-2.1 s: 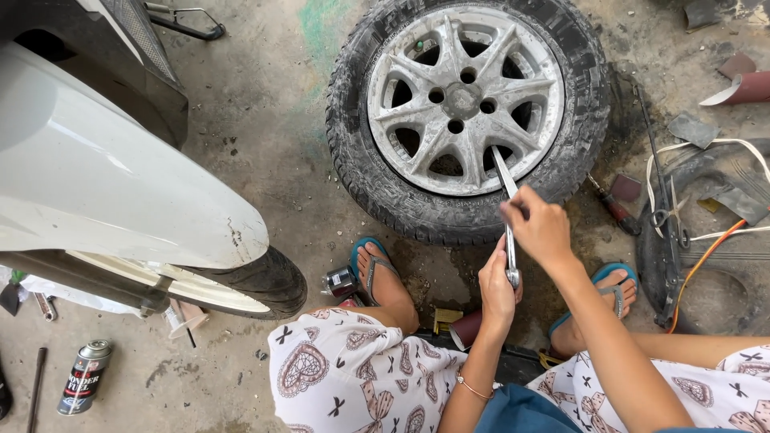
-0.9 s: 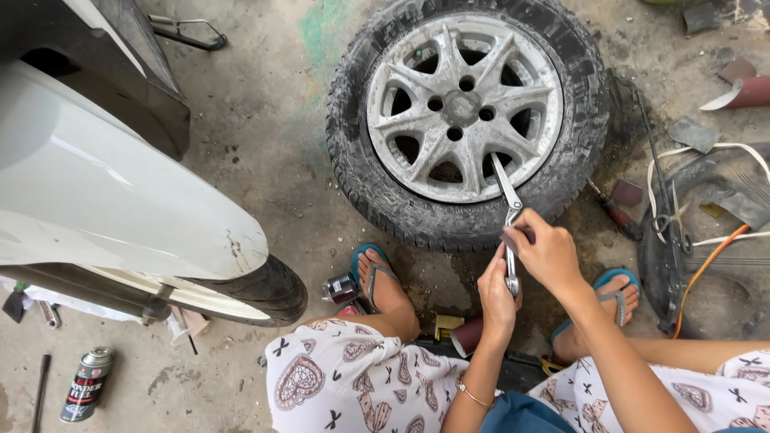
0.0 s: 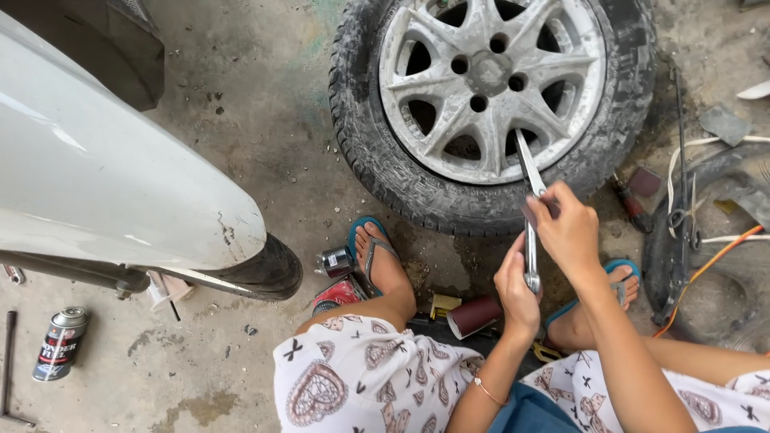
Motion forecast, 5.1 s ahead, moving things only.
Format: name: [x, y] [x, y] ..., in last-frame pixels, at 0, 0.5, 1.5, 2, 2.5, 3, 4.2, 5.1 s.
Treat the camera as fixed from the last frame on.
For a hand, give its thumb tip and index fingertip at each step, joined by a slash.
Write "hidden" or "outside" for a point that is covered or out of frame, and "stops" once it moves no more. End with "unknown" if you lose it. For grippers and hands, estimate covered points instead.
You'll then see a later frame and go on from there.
small folded piece of maroon sandpaper: [538, 210] [538, 236] [536, 240] [534, 225] [538, 208] [528, 234] [535, 204] [537, 212]
right hand: [526, 203]/[537, 204] [531, 224]/[535, 233] [531, 225]/[536, 234] [529, 210]/[540, 221] [532, 193]/[540, 204] [520, 223]/[532, 229] [520, 197]/[532, 200] [524, 207]/[538, 207]

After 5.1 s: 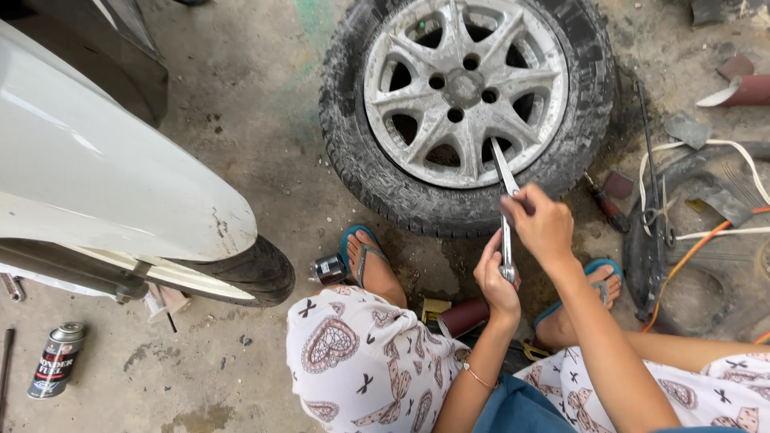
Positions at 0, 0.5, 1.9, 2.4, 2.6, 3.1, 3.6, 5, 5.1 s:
right hand: [502, 204]/[514, 203] [499, 203]/[511, 204] [498, 212]/[508, 212] [506, 204]/[517, 206] [497, 212]/[506, 211] [496, 206]/[508, 207] [502, 196]/[512, 197] [501, 203]/[511, 213] [507, 189]/[516, 198]

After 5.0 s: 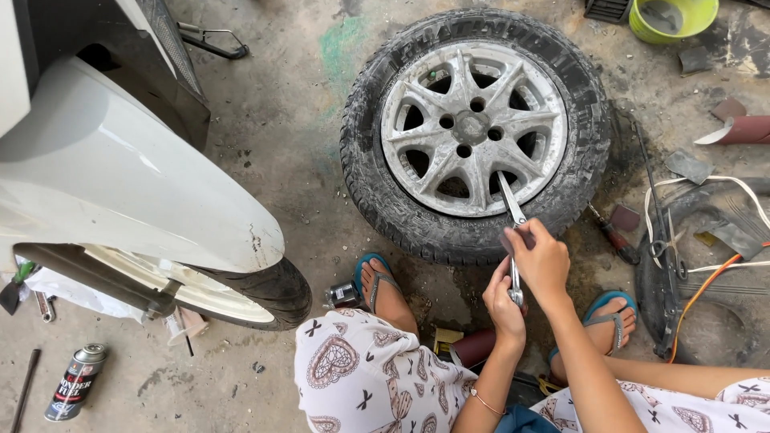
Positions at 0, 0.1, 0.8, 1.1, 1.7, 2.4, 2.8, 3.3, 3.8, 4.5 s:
small folded piece of maroon sandpaper: [516, 239] [519, 226] [523, 235] [515, 244] [521, 237] [517, 224] [517, 242] [517, 251] [521, 246] [514, 271]
left hand: [505, 278]/[515, 256] [505, 277]/[515, 256] [505, 278]/[514, 256] [509, 279]/[515, 257] [510, 279]/[514, 257] [510, 279]/[515, 257] [510, 278]/[512, 255] [507, 276]/[514, 257] [508, 278]/[512, 259] [508, 283]/[521, 273]
right hand: [508, 231]/[518, 240] [514, 218]/[522, 227] [515, 228]/[526, 238] [503, 239]/[513, 240] [511, 231]/[522, 234] [511, 218]/[520, 222] [506, 236]/[516, 237] [504, 244]/[516, 246] [505, 240]/[516, 242] [497, 265]/[509, 266]

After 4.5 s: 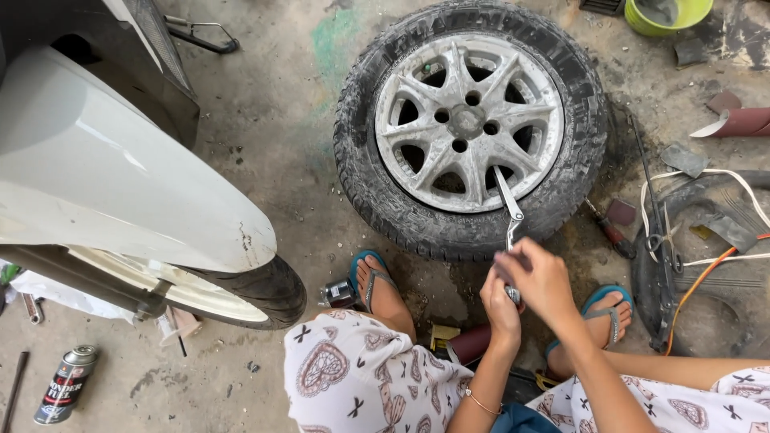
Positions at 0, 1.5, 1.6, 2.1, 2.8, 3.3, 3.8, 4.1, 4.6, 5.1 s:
small folded piece of maroon sandpaper: [510, 265] [513, 256] [518, 274] [512, 280] [512, 243] [512, 233] [518, 266] [521, 221] [588, 289] [585, 278]
left hand: [504, 277]/[517, 266] [502, 273]/[507, 259] [500, 273]/[508, 258] [490, 270]/[505, 256] [490, 267]/[508, 256] [477, 272]/[507, 258] [476, 275]/[507, 260] [489, 266]/[508, 259] [506, 290]/[534, 278] [498, 258]/[518, 235]
right hand: [493, 260]/[504, 260] [497, 251]/[508, 251] [500, 265]/[509, 270] [498, 270]/[505, 272] [499, 235]/[507, 237] [499, 225]/[510, 226] [499, 258]/[510, 259] [505, 212]/[516, 212] [581, 269]/[581, 278] [580, 258]/[581, 264]

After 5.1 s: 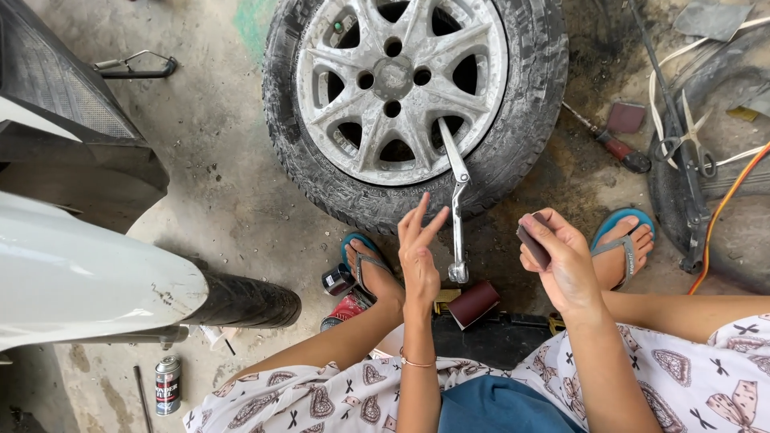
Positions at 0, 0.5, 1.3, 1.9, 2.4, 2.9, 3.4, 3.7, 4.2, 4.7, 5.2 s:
small folded piece of maroon sandpaper: [534, 242] [537, 229] [544, 227] [539, 226] [534, 227] [529, 229] [523, 242] [543, 242] [482, 231] [468, 233] [456, 205]
left hand: [417, 250]/[450, 211] [399, 233]/[464, 235] [404, 232]/[463, 237] [426, 249]/[457, 211] [393, 308]/[446, 281] [410, 273]/[456, 231] [451, 276]/[461, 235] [406, 277]/[445, 269] [429, 235]/[469, 238] [463, 230]/[480, 239] [466, 229]/[481, 238]
right hand: [526, 220]/[528, 227] [531, 206]/[532, 214] [542, 204]/[540, 209] [537, 205]/[532, 208] [531, 207]/[526, 210] [527, 208]/[522, 212] [523, 217]/[517, 236] [540, 214]/[528, 238] [468, 217]/[476, 225] [447, 232]/[467, 227] [444, 204]/[460, 204]

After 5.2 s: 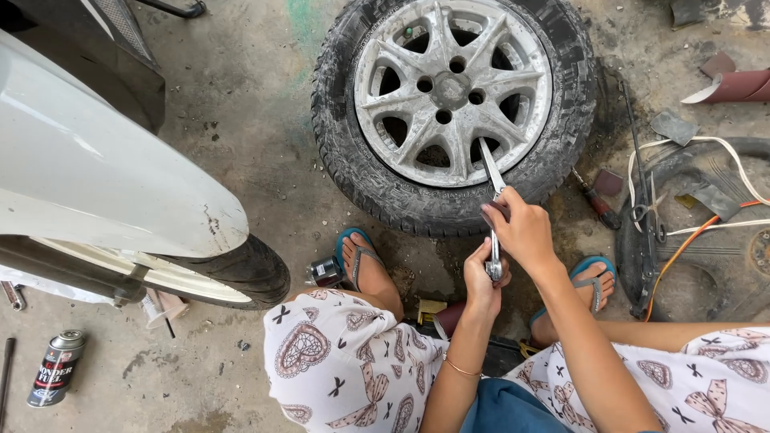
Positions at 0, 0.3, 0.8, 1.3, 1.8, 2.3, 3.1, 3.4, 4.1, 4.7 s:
small folded piece of maroon sandpaper: [494, 213] [493, 232] [497, 210] [501, 238] [497, 242] [496, 195] [500, 202] [502, 193] [495, 228] [500, 220]
right hand: [484, 209]/[498, 212] [476, 227]/[494, 229] [481, 206]/[499, 207] [484, 237]/[501, 240] [483, 239]/[501, 241] [486, 190]/[502, 193] [482, 198]/[499, 200] [486, 191]/[501, 192] [480, 222]/[497, 226] [487, 215]/[502, 218]

